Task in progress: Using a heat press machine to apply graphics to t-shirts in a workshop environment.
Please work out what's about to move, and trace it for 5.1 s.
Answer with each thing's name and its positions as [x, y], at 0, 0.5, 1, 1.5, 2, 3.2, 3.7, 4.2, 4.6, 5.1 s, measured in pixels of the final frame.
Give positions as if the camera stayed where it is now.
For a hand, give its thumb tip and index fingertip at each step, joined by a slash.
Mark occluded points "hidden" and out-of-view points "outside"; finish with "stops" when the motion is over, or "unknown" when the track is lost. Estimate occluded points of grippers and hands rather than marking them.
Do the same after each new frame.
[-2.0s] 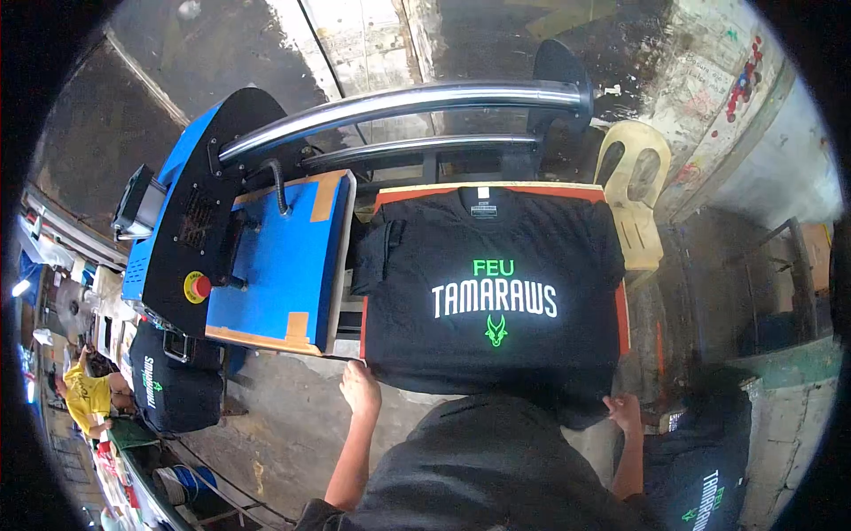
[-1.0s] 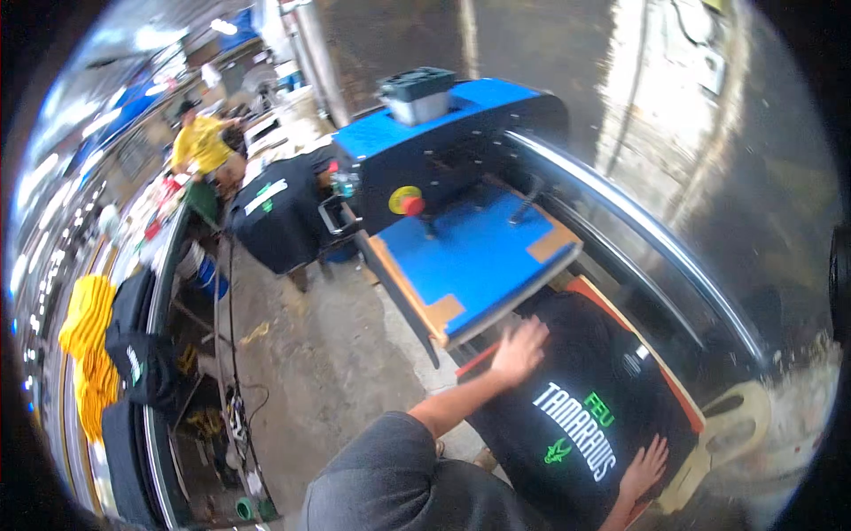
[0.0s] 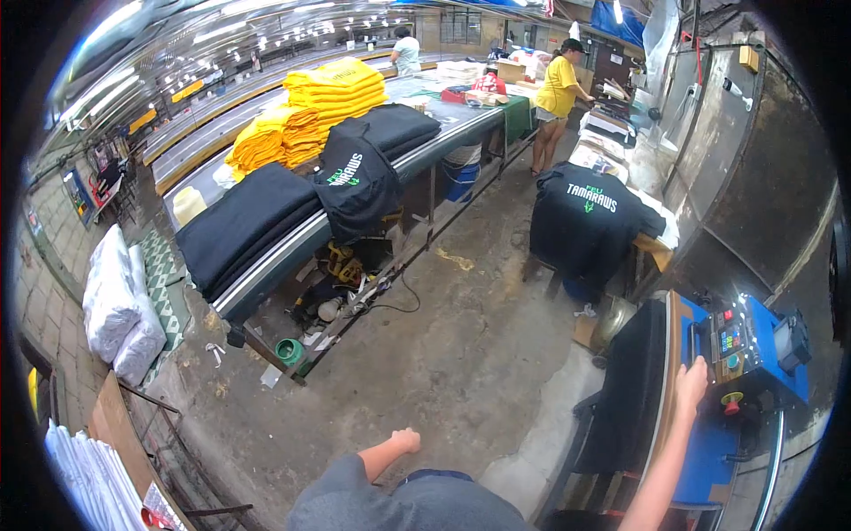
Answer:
black FEU Tamaraws t-shirt: [632, 385] [632, 385] [632, 385] [632, 385] [632, 385] [632, 385] [632, 385] [664, 402] [657, 407] [665, 334]
blue sliding heat press head: [735, 378] [733, 405] [706, 492] outside outside outside outside outside outside hidden
left hand: [414, 446]/[413, 442] [413, 456]/[412, 454] [445, 467]/[443, 465] [445, 501]/[444, 497] [438, 523]/[441, 517] [477, 436]/[478, 432] [402, 412]/[402, 411] [449, 334]/[448, 335] [517, 338]/[516, 336] [644, 339]/[671, 332]
right hand: [686, 363]/[697, 360] [686, 384]/[692, 395] [666, 490]/[663, 499] outside outside unknown

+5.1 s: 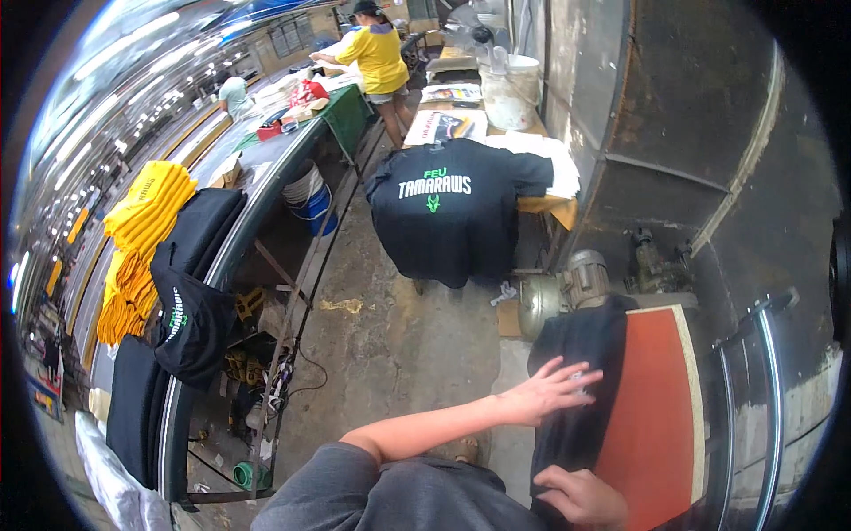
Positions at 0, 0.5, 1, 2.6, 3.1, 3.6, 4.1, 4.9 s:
black FEU Tamaraws t-shirt: [580, 405] [451, 393] [309, 318] hidden [192, 200] [187, 178] [184, 189] [165, 199]
black FEU Tamaraws t-shirt: [189, 323] [189, 323] [189, 323] [175, 311] [142, 240] stops
left hand: [550, 412]/[592, 395] [401, 402]/[407, 388] [265, 353]/[266, 347] [169, 313]/[166, 318] [210, 243]/[206, 234] [204, 214]/[215, 204] [190, 234]/[187, 231] [132, 277]/[131, 278]
right hand: [551, 495]/[551, 484] [486, 347]/[469, 332] [308, 205]/[299, 199] unknown

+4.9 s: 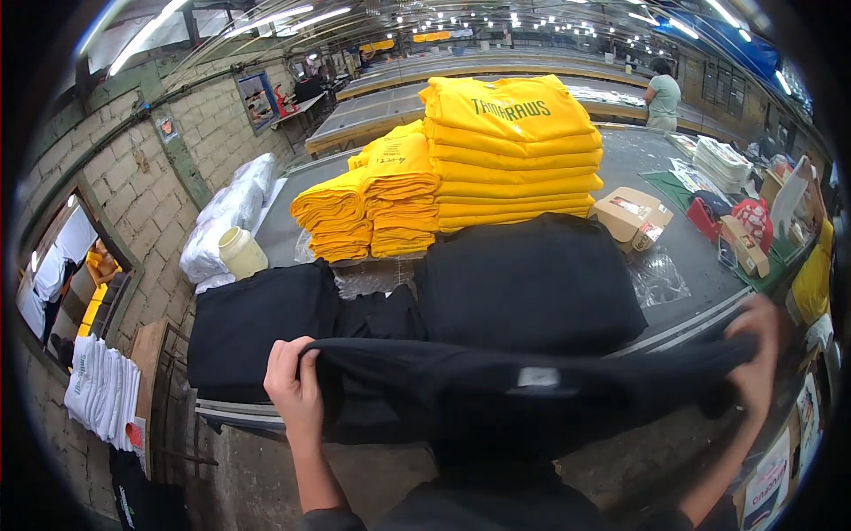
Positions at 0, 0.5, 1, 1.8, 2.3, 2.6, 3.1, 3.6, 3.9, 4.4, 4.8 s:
black FEU Tamaraws t-shirt: [532, 398] [533, 382] [547, 294] [535, 309] [535, 309] [535, 309] hidden hidden hidden hidden hidden
left hand: [308, 351]/[306, 350] [262, 394]/[261, 377] [389, 225]/[380, 218] [440, 365]/[422, 365] [431, 391]/[422, 399] [440, 476]/[436, 480] outside outside outside [721, 509]/[723, 507] [718, 517]/[723, 516]
right hand: [726, 361]/[740, 331] [774, 325]/[777, 316] [648, 194]/[654, 190] [635, 294]/[636, 295] [651, 316]/[649, 324] [642, 332]/[651, 331] [439, 425]/[436, 422] [356, 529]/[358, 529] outside outside outside

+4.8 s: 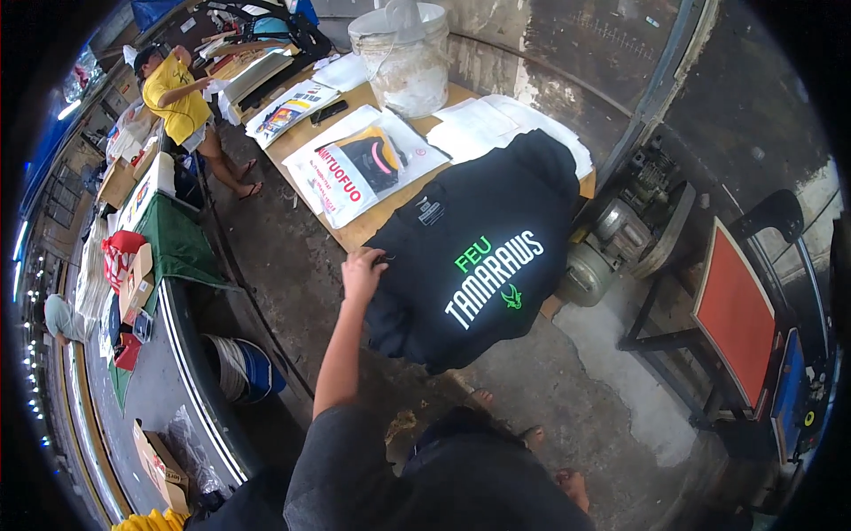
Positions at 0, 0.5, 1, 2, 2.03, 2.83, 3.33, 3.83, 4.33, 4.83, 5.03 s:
black FEU Tamaraws t-shirt: [488, 275] [488, 275] [491, 272] [604, 421] [601, 420] [696, 409] [707, 400] [710, 313] stops
left hand: [382, 262]/[380, 252] [330, 250]/[325, 249] [420, 269]/[419, 275] [625, 407]/[644, 391] [627, 393]/[642, 379] [692, 295]/[707, 284] [723, 239]/[735, 228] [699, 265]/[695, 249] [662, 317]/[655, 319] [580, 362]/[575, 362] [587, 400]/[581, 398]
right hand: [561, 475]/[562, 473] [578, 458]/[577, 453] [572, 442]/[580, 424] [680, 483]/[686, 474] [676, 485]/[682, 475] [736, 519]/[749, 509] unknown

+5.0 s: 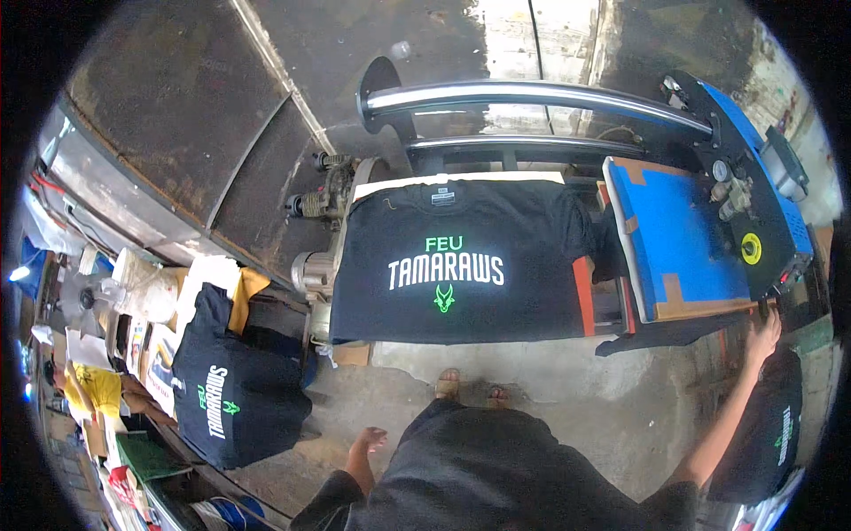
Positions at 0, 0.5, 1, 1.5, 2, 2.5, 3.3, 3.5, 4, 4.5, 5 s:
black FEU Tamaraws t-shirt: [662, 332] [662, 332] [662, 332] [662, 332] [662, 332] [662, 332] [662, 332] [662, 332] [662, 332] [663, 271] [751, 350]
blue sliding heat press head: [725, 226] [717, 220] [692, 213] [596, 207] [484, 220] [447, 217] [447, 217] [447, 217] [447, 217] [447, 217] hidden
left hand: [387, 434]/[387, 433] [388, 431]/[392, 429] [382, 445]/[388, 445] [377, 443]/[383, 438] [364, 444]/[367, 442] [358, 452]/[360, 450] [448, 422]/[450, 418] [515, 429]/[520, 425] [640, 275]/[644, 265] [597, 203]/[587, 193] [713, 404]/[710, 391]
right hand: [757, 322]/[772, 305] [756, 301]/[765, 293] [729, 300]/[742, 292] [645, 315]/[645, 328] [516, 328]/[521, 348] [472, 301]/[538, 277] [483, 391]/[491, 360] [529, 435]/[522, 425] [649, 494]/[648, 491] [672, 445]/[673, 440] [736, 393]/[753, 382]

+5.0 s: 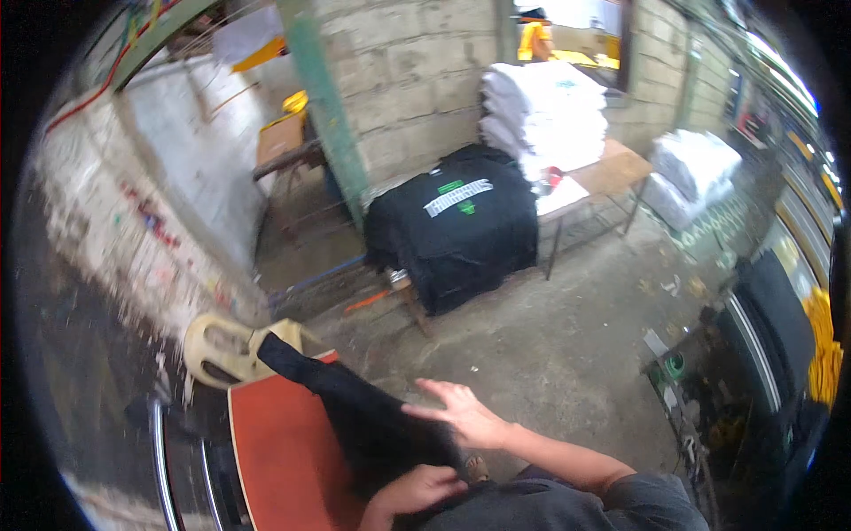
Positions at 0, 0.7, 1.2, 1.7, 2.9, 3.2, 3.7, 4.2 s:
black FEU Tamaraws t-shirt: [379, 431] [659, 411] [752, 396] [795, 333] [776, 313] stops
black FEU Tamaraws t-shirt: hidden [777, 430] [777, 430] [777, 430] [763, 428] [765, 427] [784, 429] [791, 413]
left hand: [463, 488]/[447, 490] [686, 367]/[667, 363] [730, 285]/[738, 286] [741, 213]/[745, 206] [797, 383]/[797, 373] [787, 388]/[785, 384] unknown
right hand: [438, 429]/[418, 404] [695, 438]/[707, 428] [777, 472]/[786, 460] unknown

